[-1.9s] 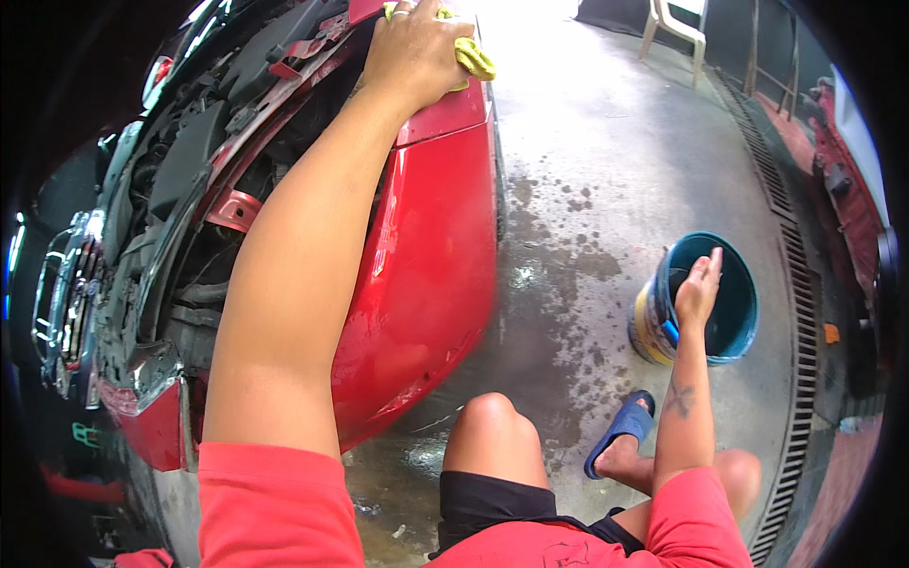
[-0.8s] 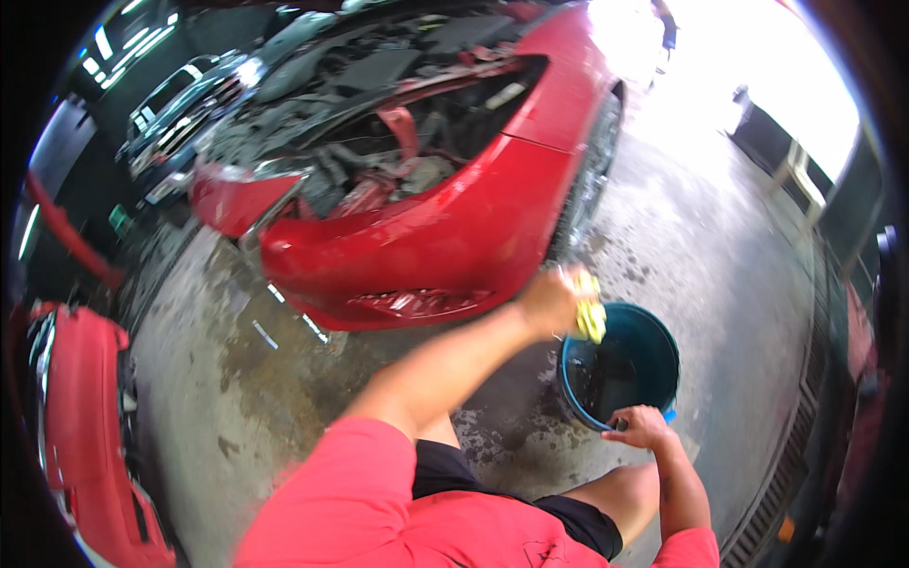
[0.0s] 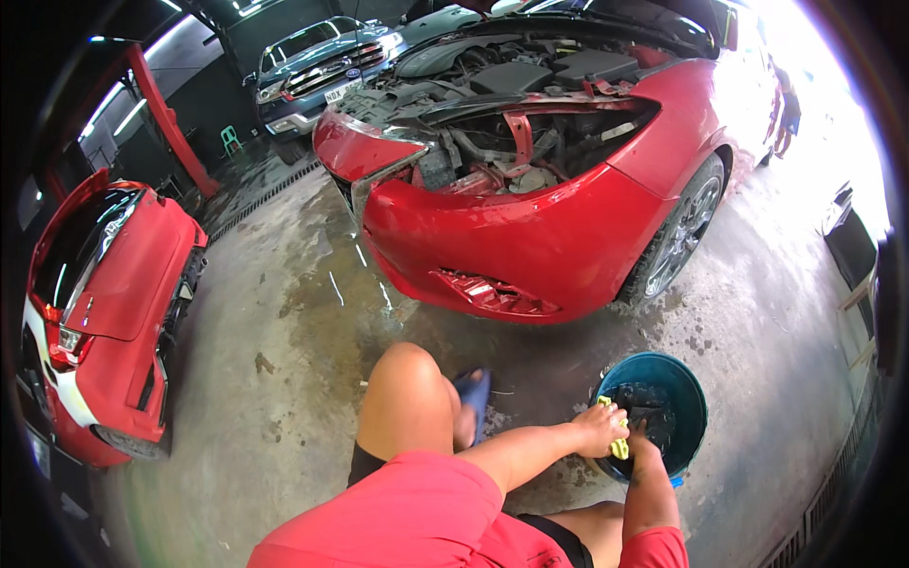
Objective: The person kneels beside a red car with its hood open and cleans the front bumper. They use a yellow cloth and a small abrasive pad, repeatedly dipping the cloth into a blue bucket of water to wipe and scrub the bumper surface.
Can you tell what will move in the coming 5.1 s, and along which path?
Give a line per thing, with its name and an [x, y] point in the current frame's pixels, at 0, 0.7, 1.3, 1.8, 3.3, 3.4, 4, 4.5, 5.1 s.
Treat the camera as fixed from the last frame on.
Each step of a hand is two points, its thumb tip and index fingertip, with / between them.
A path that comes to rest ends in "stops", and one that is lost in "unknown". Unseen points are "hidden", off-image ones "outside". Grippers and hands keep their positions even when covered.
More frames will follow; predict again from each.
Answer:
right hand: [617, 429]/[621, 426] [623, 447]/[624, 442] [620, 448]/[628, 441] [631, 442]/[636, 436] [611, 445]/[622, 441] [611, 442]/[622, 436] [624, 457]/[630, 454] [616, 438]/[618, 436] [612, 445]/[613, 447]

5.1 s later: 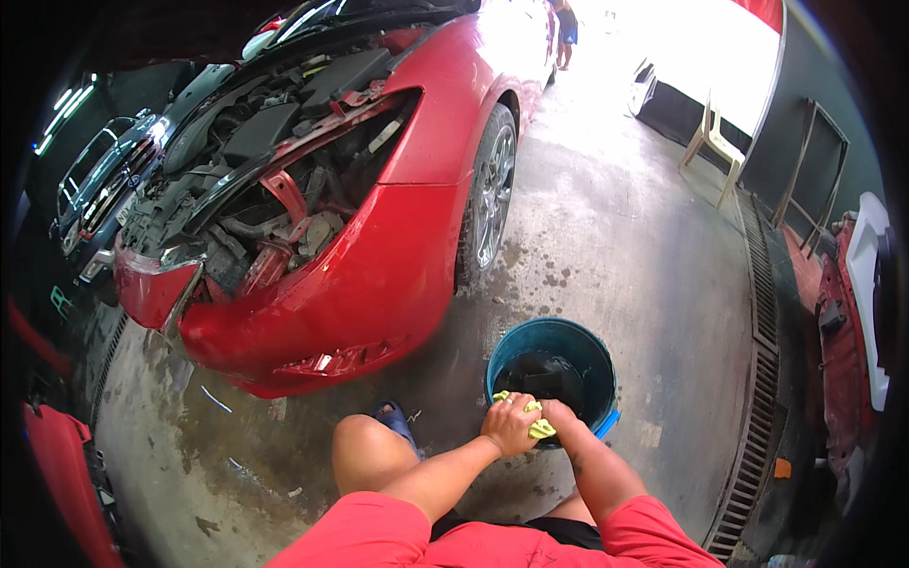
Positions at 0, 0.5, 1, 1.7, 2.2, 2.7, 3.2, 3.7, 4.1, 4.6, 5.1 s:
yellow cloth: [534, 419] [535, 421] [536, 421] [533, 421] [537, 424] [508, 402] [494, 404] [532, 430] [538, 358] [444, 204] [356, 253]
left hand: [540, 426]/[536, 418] [543, 431]/[539, 419] [543, 429]/[539, 417] [539, 428]/[536, 416] [536, 433]/[536, 420] [532, 443]/[528, 432] [532, 433]/[522, 422] [547, 438]/[527, 421] [542, 378]/[541, 353] [435, 202]/[492, 178] [356, 260]/[368, 241]
right hand: [533, 415]/[535, 414] [533, 415]/[533, 408] [533, 418]/[534, 410] [529, 422]/[531, 420] [554, 388]/[548, 382] [558, 385]/[555, 382] [552, 385]/[547, 378] [551, 394]/[536, 378] [542, 390]/[533, 381] [551, 387]/[539, 382] [568, 355]/[575, 334]

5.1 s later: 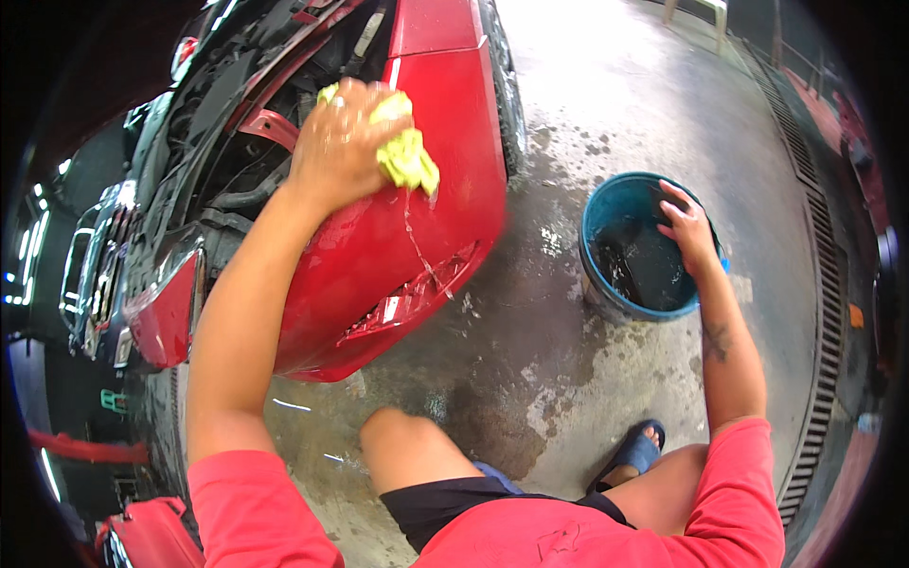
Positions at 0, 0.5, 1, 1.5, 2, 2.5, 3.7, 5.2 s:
yellow cloth: [395, 145] [424, 97] [413, 103] [415, 104] [389, 111] [396, 112] stops
small gray abrasive pad: hidden [447, 233] [459, 219] [470, 206] [480, 194] [482, 182] [462, 194] [436, 239]
left hand: [397, 155]/[406, 123] [421, 92]/[425, 73] [407, 105]/[415, 74] [411, 108]/[416, 79] [389, 106]/[395, 77] [398, 111]/[404, 81] stops
right hand: [664, 209]/[661, 184] [418, 237]/[455, 233] [502, 196]/[504, 206] [503, 191]/[512, 200] [459, 191]/[480, 195] [463, 176]/[488, 186] [429, 203]/[472, 184] [400, 264]/[445, 231]

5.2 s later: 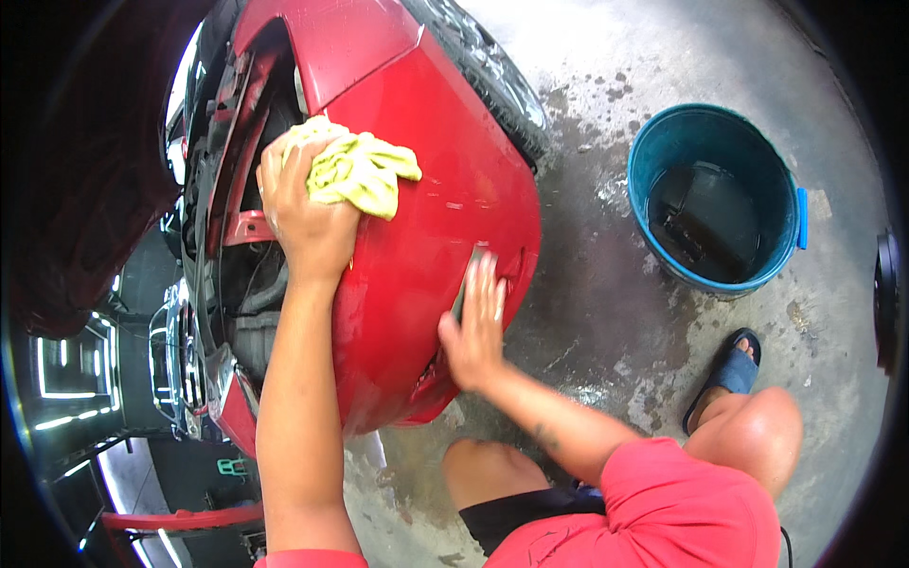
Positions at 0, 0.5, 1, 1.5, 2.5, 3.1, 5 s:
small gray abrasive pad: [470, 275] [476, 227] [472, 160] [469, 191] [462, 254] hidden [459, 116]
left hand: [355, 166]/[338, 135] [363, 162]/[344, 133] [357, 158]/[341, 127] [360, 159]/[345, 128] [350, 163]/[332, 134] [364, 159]/[351, 129] [354, 164]/[332, 155]
right hand: [441, 314]/[477, 263] [443, 255]/[486, 206] [444, 186]/[482, 143] [495, 160]/[521, 146] [424, 290]/[468, 231] [514, 185]/[538, 176] [428, 168]/[462, 122]

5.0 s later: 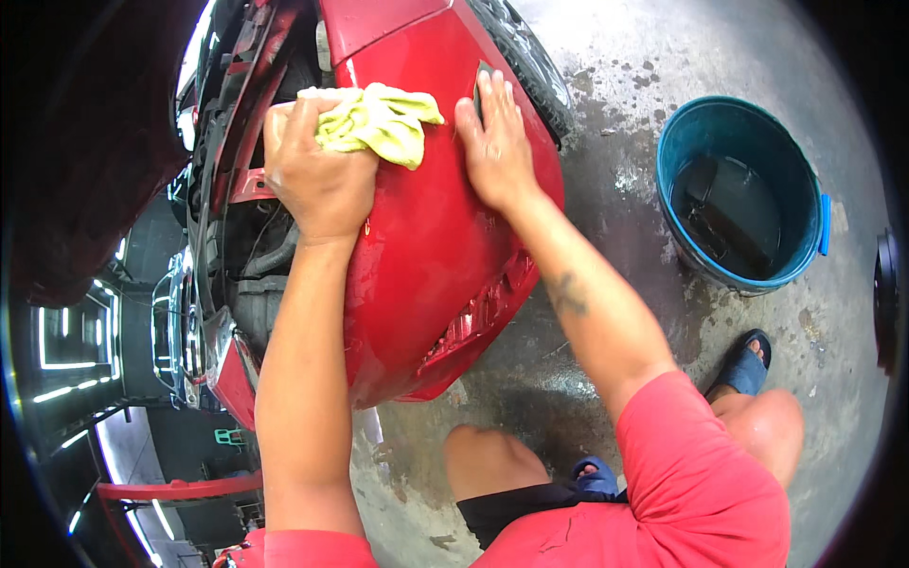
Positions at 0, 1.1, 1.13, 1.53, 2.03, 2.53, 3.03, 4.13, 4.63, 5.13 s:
yellow cloth: [372, 122] [375, 120] [376, 114] [370, 121] [355, 116] [278, 207] [309, 255] [552, 256] [680, 237] [742, 177]
small gray abrasive pad: [480, 85] [440, 268] [442, 235] [431, 288] [422, 292] [396, 234] [367, 115] [636, 123] [699, 178] [756, 249]
left hand: [368, 122]/[345, 110] [360, 131]/[369, 90] [362, 132]/[369, 94] [368, 121]/[346, 97] [354, 109]/[332, 98] [282, 190]/[248, 185] [309, 244]/[286, 235] [577, 246]/[569, 215] [708, 267]/[703, 241] [752, 200]/[728, 165]
right hand: [444, 135]/[482, 92] [408, 299]/[433, 219] [412, 282]/[436, 204] [401, 338]/[420, 265] [394, 349]/[410, 271] [374, 305]/[388, 226] [348, 178]/[369, 98] [647, 115]/[635, 98] [722, 222]/[721, 217] [744, 200]/[744, 181]

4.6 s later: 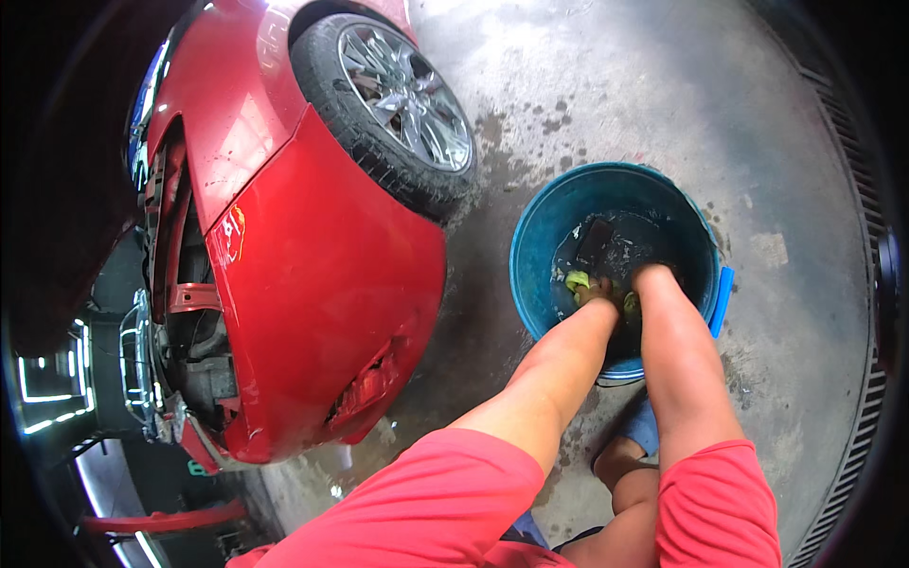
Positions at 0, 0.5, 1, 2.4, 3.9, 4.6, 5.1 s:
yellow cloth: [582, 287] [601, 262] [454, 226] [204, 90] [211, 91] stops
small gray abrasive pad: [545, 270] [609, 342] [663, 413] hidden hidden hidden hidden
left hand: [611, 316]/[610, 287] [612, 288]/[583, 251] [445, 227]/[418, 210] [192, 111]/[189, 89] [195, 112]/[193, 88] [197, 107]/[194, 83] [193, 113]/[189, 89]
right hand: [629, 268]/[632, 260] [635, 259]/[639, 237] [668, 393]/[685, 347] [238, 250]/[277, 215] [242, 255]/[278, 221] [266, 202]/[311, 177] [303, 171]/[335, 148]

